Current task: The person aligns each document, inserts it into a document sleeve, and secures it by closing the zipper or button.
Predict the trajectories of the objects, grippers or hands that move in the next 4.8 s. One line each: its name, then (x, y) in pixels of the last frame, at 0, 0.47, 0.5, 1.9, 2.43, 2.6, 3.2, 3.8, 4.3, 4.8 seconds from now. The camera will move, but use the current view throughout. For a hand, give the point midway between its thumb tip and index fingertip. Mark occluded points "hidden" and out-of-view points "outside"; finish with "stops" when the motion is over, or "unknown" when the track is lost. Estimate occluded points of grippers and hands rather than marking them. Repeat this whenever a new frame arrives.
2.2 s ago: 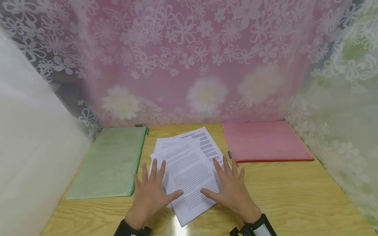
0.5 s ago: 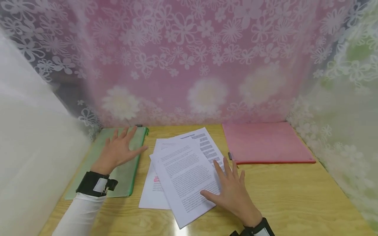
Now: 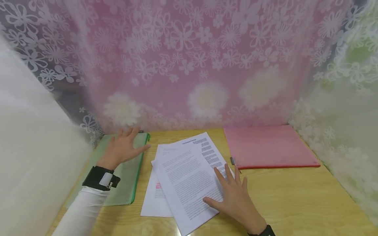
green mesh zipper document sleeve: (112, 168) (112, 168) (112, 168) (112, 168) (112, 168) (112, 168) (112, 168) (107, 177) (113, 176) (116, 180)
left hand: (147, 135) (151, 131) (151, 131) (154, 131) (153, 132) (152, 133) (148, 138) (145, 139) (144, 135) (150, 136)
right hand: (211, 182) (212, 182) (212, 182) (212, 182) (217, 178) (218, 177) (225, 171) (237, 165) stops

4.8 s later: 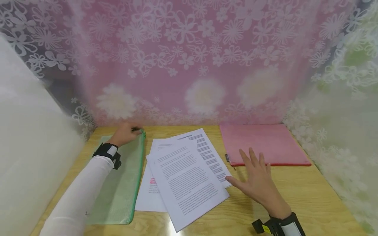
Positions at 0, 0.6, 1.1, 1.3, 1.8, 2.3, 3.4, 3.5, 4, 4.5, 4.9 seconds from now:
green mesh zipper document sleeve: (110, 175) (117, 180) (125, 184) (129, 186) (140, 188) (144, 188) stops
left hand: (145, 131) (153, 133) (161, 136) (166, 139) (175, 142) (177, 140) (181, 141) (181, 142) (182, 142) (182, 140) (181, 139)
right hand: (236, 163) (236, 159) (226, 153) (223, 151) (208, 149) (203, 146) (182, 140) (181, 142) (181, 145) (183, 141) (182, 140)

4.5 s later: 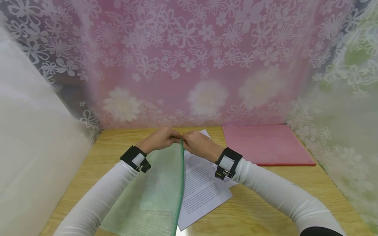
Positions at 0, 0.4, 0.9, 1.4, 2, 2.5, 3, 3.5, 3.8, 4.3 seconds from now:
right hand: (186, 142) (185, 141) (185, 145) (184, 148) (184, 150) (183, 153) (183, 155) (182, 157) (183, 158) (182, 161)

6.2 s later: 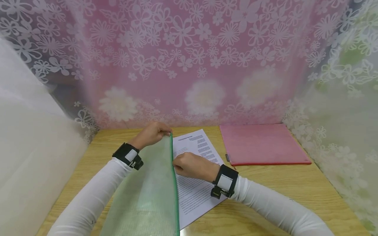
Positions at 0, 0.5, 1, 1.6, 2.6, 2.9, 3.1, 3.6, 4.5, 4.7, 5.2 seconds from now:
left hand: (174, 133) (172, 132) (171, 131) (170, 130) (165, 129) (164, 128) (163, 128) stops
right hand: (180, 168) (180, 169) (179, 172) (181, 173) (180, 177) (180, 178) (181, 179) (182, 183) (185, 192) (186, 193) (185, 197)

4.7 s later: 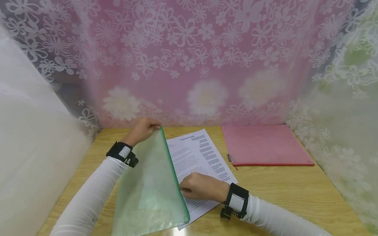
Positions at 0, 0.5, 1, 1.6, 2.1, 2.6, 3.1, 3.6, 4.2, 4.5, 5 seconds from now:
right hand: (187, 193) (187, 196) (187, 201) (187, 205) (189, 208) (189, 214) (191, 219) (189, 219) (187, 195) (184, 174) (178, 170)

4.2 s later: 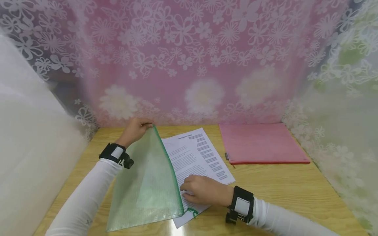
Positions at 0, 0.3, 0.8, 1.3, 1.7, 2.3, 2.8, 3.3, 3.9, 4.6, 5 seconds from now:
green mesh zipper document sleeve: (144, 175) (145, 175) (146, 177) (147, 176) (148, 177) (151, 174) (151, 170) (151, 168) (149, 169) (151, 168) (153, 168)
left hand: (157, 125) (159, 125) (161, 125) (161, 123) (159, 129) (164, 145) (170, 153) (175, 158) (174, 159) (174, 162) (174, 163)
right hand: (185, 193) (182, 172) (176, 169) (176, 169) (177, 170) (179, 168) (177, 164) (175, 164) stops

